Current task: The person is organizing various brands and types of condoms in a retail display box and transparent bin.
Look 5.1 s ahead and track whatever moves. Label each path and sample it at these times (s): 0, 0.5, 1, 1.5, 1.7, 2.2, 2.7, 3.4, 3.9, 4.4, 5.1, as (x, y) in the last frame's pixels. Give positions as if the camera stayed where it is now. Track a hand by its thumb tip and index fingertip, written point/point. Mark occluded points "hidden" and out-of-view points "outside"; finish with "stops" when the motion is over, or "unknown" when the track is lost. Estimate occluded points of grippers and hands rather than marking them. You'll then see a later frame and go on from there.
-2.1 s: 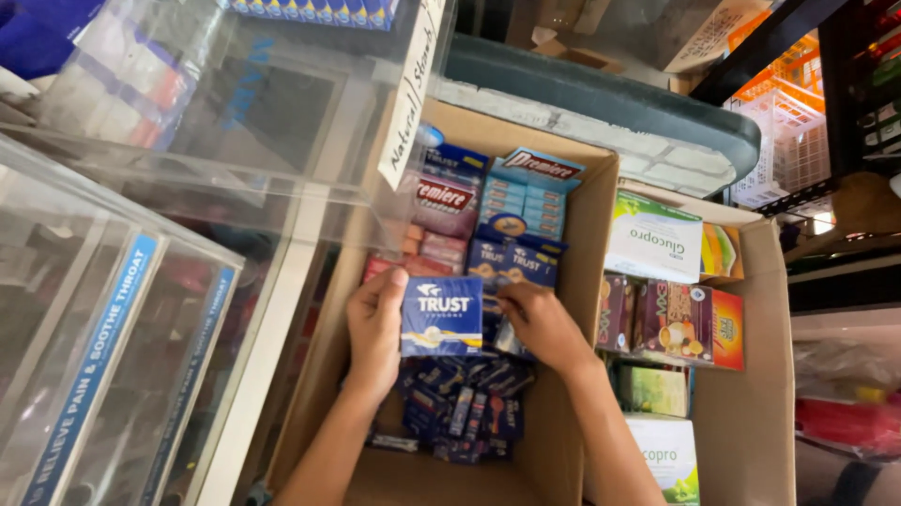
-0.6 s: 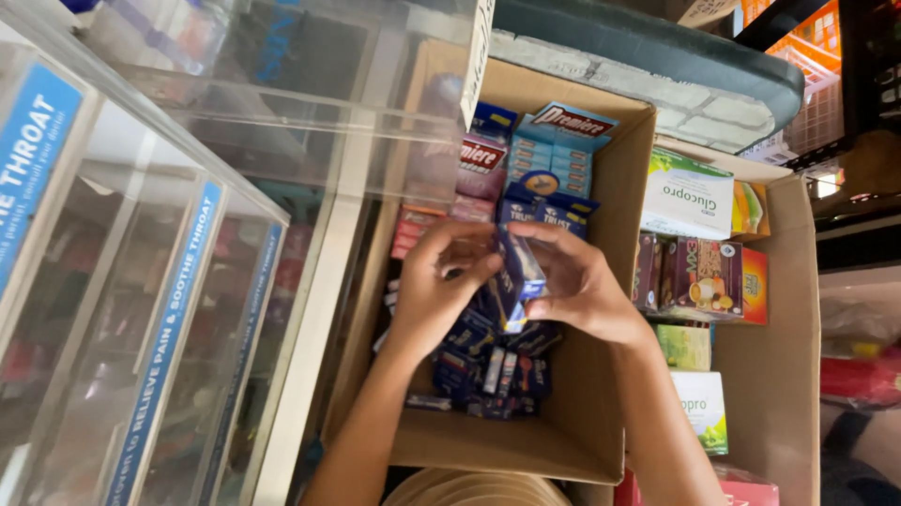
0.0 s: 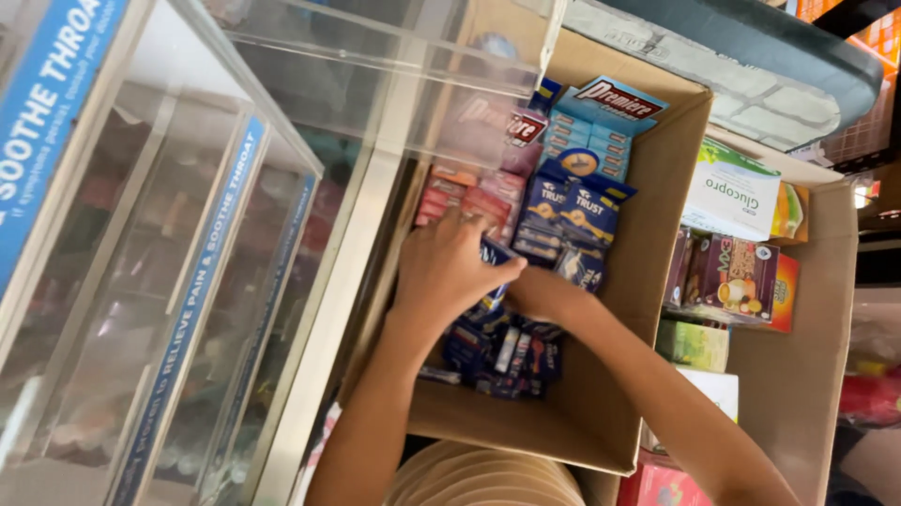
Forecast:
blue Trust condom box with yellow stripe: (493, 274) (494, 279) (478, 279) (497, 280) (501, 275) (500, 275) (496, 273) (499, 312) (522, 324) (524, 328) hidden
blue and gold Trust box with yellow price sticker: (591, 214) (591, 214) (591, 214) (591, 214) (591, 214) (591, 214) (594, 209) (603, 270) (612, 281) (628, 274) (636, 277)
left hand: (518, 268)/(481, 228) (524, 262)/(486, 233) (513, 260)/(475, 226) (524, 245)/(481, 239) (527, 236)/(489, 232) (524, 238)/(483, 240) (509, 277)/(484, 241) (494, 284)/(498, 276) (525, 303)/(518, 290) (525, 297)/(524, 294) (575, 301)/(583, 277)
right hand: (495, 295)/(490, 288) (480, 268)/(472, 263) (424, 332)/(409, 312) (446, 320)/(430, 299) (466, 323)/(450, 307) (535, 259)/(548, 244) (595, 244)/(610, 190) (607, 321)/(647, 230) (613, 330)/(668, 238) (623, 327)/(687, 231) (629, 330)/(704, 237)

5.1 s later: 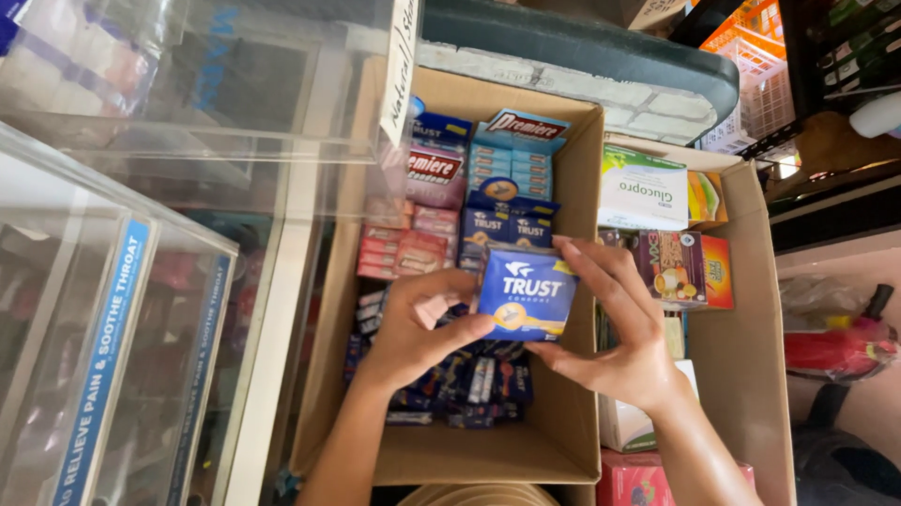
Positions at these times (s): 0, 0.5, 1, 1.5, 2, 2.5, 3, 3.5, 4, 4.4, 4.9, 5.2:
blue and gold Trust box with yellow price sticker: (525, 294) (480, 280) (453, 262) (451, 255) (446, 259) (428, 271) (427, 264) (405, 267) (430, 291) (436, 288) (432, 282) (415, 266)
dark blue pinstriped Trust condom box: hidden hidden hidden hidden (526, 277) (561, 297) (552, 289) (538, 296) (551, 336) (548, 337) (542, 336) hidden
left hand: (480, 325)/(490, 300) (465, 319)/(461, 298) (435, 272)/(431, 220) (432, 267)/(426, 219) (429, 266)/(423, 216) (412, 262)/(398, 214) (415, 252)/(412, 213) (429, 256)/(414, 211) (463, 286)/(466, 233) (483, 300)/(467, 233) (480, 295)/(460, 231) (447, 264)/(416, 210)
right hand: (537, 342)/(566, 249) (561, 291)/(542, 230) (530, 242)/(527, 226) (529, 302)/(522, 280) (524, 287)/(513, 275) (591, 279)/(603, 274) (581, 284)/(558, 227) (558, 276)/(548, 248) (550, 318)/(540, 262) (542, 319)/(533, 263) (526, 315)/(525, 268) (489, 286)/(479, 267)

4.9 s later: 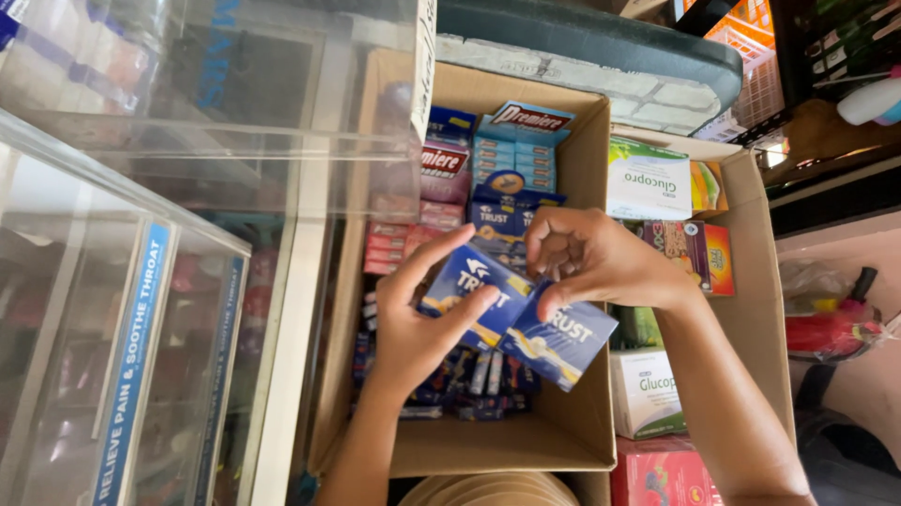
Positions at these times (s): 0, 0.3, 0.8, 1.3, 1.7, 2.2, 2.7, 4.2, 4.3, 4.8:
blue and gold Trust box with yellow price sticker: (476, 295) (453, 277) (452, 274) (453, 271) (441, 269) (425, 264) (429, 262) hidden hidden hidden
blue Trust condom box with pink swirl: hidden hidden hidden (519, 304) (504, 300) (530, 262) (529, 263) (472, 254) (461, 254) (465, 262)
blue Trust condom box with pink swirl: hidden hidden hidden hidden hidden hidden hidden hidden (517, 275) (523, 244)
left hand: (495, 295)/(473, 231) (461, 264)/(428, 211) (460, 261)/(430, 210) (461, 259)/(430, 208) (447, 256)/(418, 208) (406, 263)/(372, 224) (410, 259)/(380, 220) (453, 254)/(452, 234) (445, 250)/(442, 231) (461, 257)/(448, 207)
right hand: (541, 314)/(537, 265) (495, 282)/(484, 263) (506, 288)/(489, 276) (516, 281)/(521, 273) (517, 276)/(504, 268) (556, 302)/(558, 273) (552, 310)/(555, 269) (508, 302)/(501, 284) (516, 290)/(522, 278) (549, 269)/(553, 243)

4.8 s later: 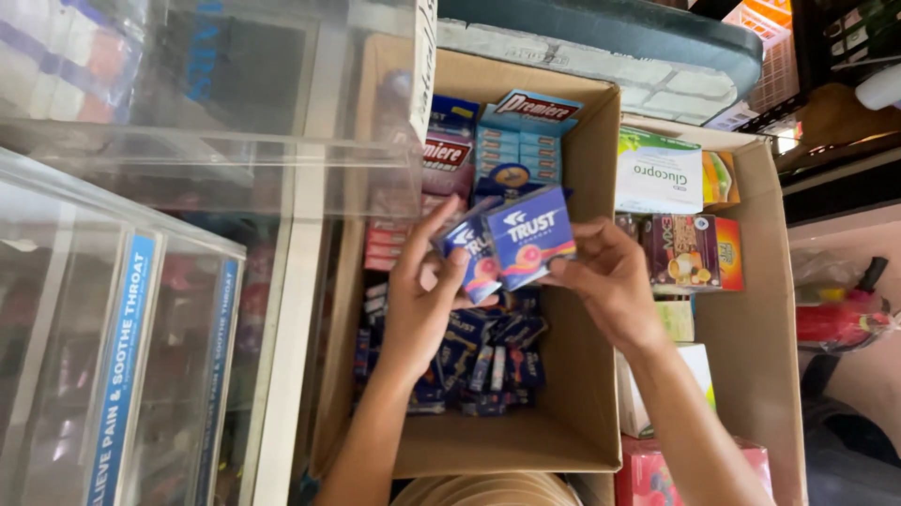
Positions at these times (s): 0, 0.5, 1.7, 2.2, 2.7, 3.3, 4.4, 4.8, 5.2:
blue Trust condom box with pink swirl: (470, 257) (460, 256) hidden hidden (456, 271) (468, 273) hidden hidden hidden
blue Trust condom box with pink swirl: (529, 238) (502, 262) (485, 263) (484, 275) (468, 276) (494, 273) hidden hidden hidden
blue Trust condom box with pink swirl: hidden hidden (492, 367) (586, 236) (521, 270) (521, 284) (511, 293) (478, 284) (484, 293)
left hand: (467, 252)/(452, 201) (502, 283)/(469, 208) (491, 271)/(473, 222) (486, 278)/(472, 233) (480, 265)/(470, 223) (513, 300)/(483, 241) (549, 372)/(481, 235) (512, 323)/(436, 223) (483, 307)/(448, 211)
right hand: (556, 263)/(560, 237) (518, 304)/(510, 198) (508, 392)/(503, 381) (611, 266)/(625, 235) (548, 304)/(556, 292) (553, 301)/(551, 262) (524, 307)/(498, 259) (509, 360)/(512, 217) (504, 375)/(510, 223)

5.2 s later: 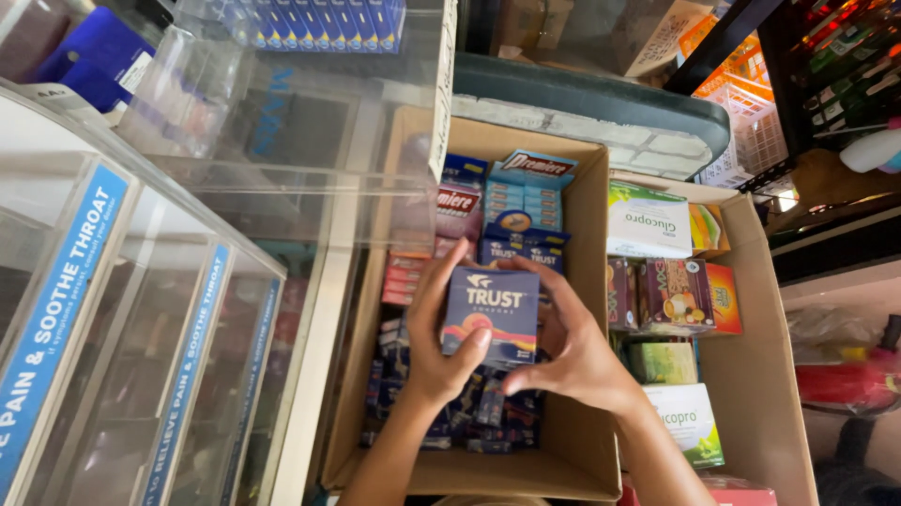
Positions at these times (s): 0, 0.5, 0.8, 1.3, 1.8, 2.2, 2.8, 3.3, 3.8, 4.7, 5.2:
blue Trust condom box with pink swirl: hidden hidden hidden hidden (544, 265) (524, 228) (520, 171) (425, 96) (287, 81) (205, 75) (218, 57)
blue Trust condom box with pink swirl: hidden hidden hidden hidden (502, 262) (483, 269) (478, 259) (451, 271) (455, 305) (445, 306) (447, 279)
blue Trust condom box with pink swirl: (491, 316) (473, 311) (466, 318) (489, 337) (485, 302) (476, 302) (482, 298) (467, 311) (476, 345) (470, 343) (470, 323)
left hand: (489, 327)/(462, 247) (466, 310)/(443, 248) (435, 309)/(441, 253) (459, 334)/(463, 272) (469, 308)/(442, 258) (461, 307)/(435, 268) (465, 315)/(438, 293) (447, 324)/(418, 321) (429, 363)/(410, 334) (426, 361)/(403, 339) (451, 348)/(429, 341)
right hand: (508, 389)/(515, 259) (488, 378)/(515, 266) (498, 386)/(507, 271) (552, 330)/(487, 305) (531, 308)/(528, 268) (526, 262)/(523, 188) (524, 163)/(539, 170) (430, 106)/(432, 44) (269, 131)/(276, 60) (231, 104)/(186, 55) (258, 131)/(231, 51)

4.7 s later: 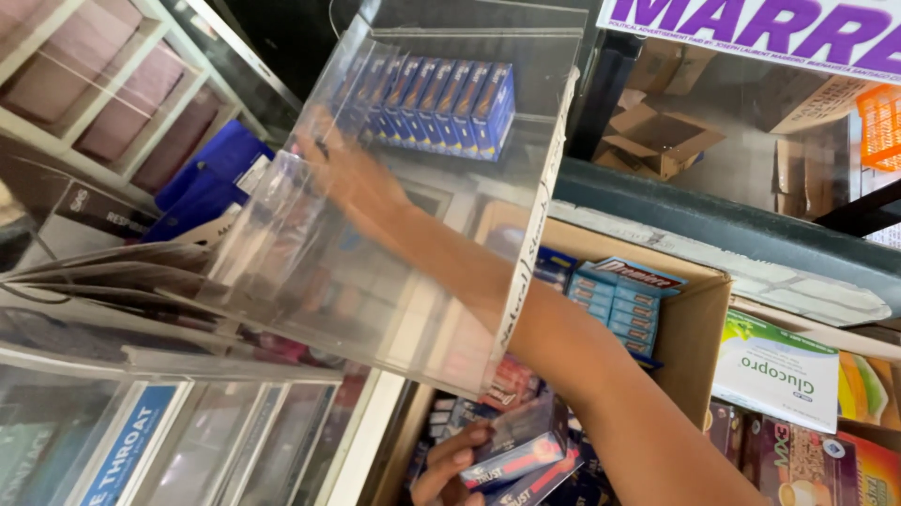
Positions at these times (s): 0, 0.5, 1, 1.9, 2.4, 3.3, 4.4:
blue Trust condom box with pink swirl: (308, 146) (320, 141) (329, 147) stops
blue Trust condom box with pink swirl: (515, 443) (525, 443) (560, 445) (399, 169) (349, 162) stops
blue Trust condom box with pink swirl: (538, 479) (543, 479) (538, 459) (494, 462) (490, 464) (528, 432) (405, 163)
left hand: (483, 487)/(461, 454) (515, 503)/(491, 494) (523, 475)/(489, 437) (493, 475)/(447, 466) (487, 483)/(444, 462) (512, 466)/(467, 428) (553, 446)/(522, 403)
right hand: (330, 167)/(296, 123) (349, 203)/(335, 129) (608, 446)/(570, 385) (415, 183)/(422, 148) (354, 202)/(366, 146) (584, 351)/(563, 326) (393, 188)/(416, 155)

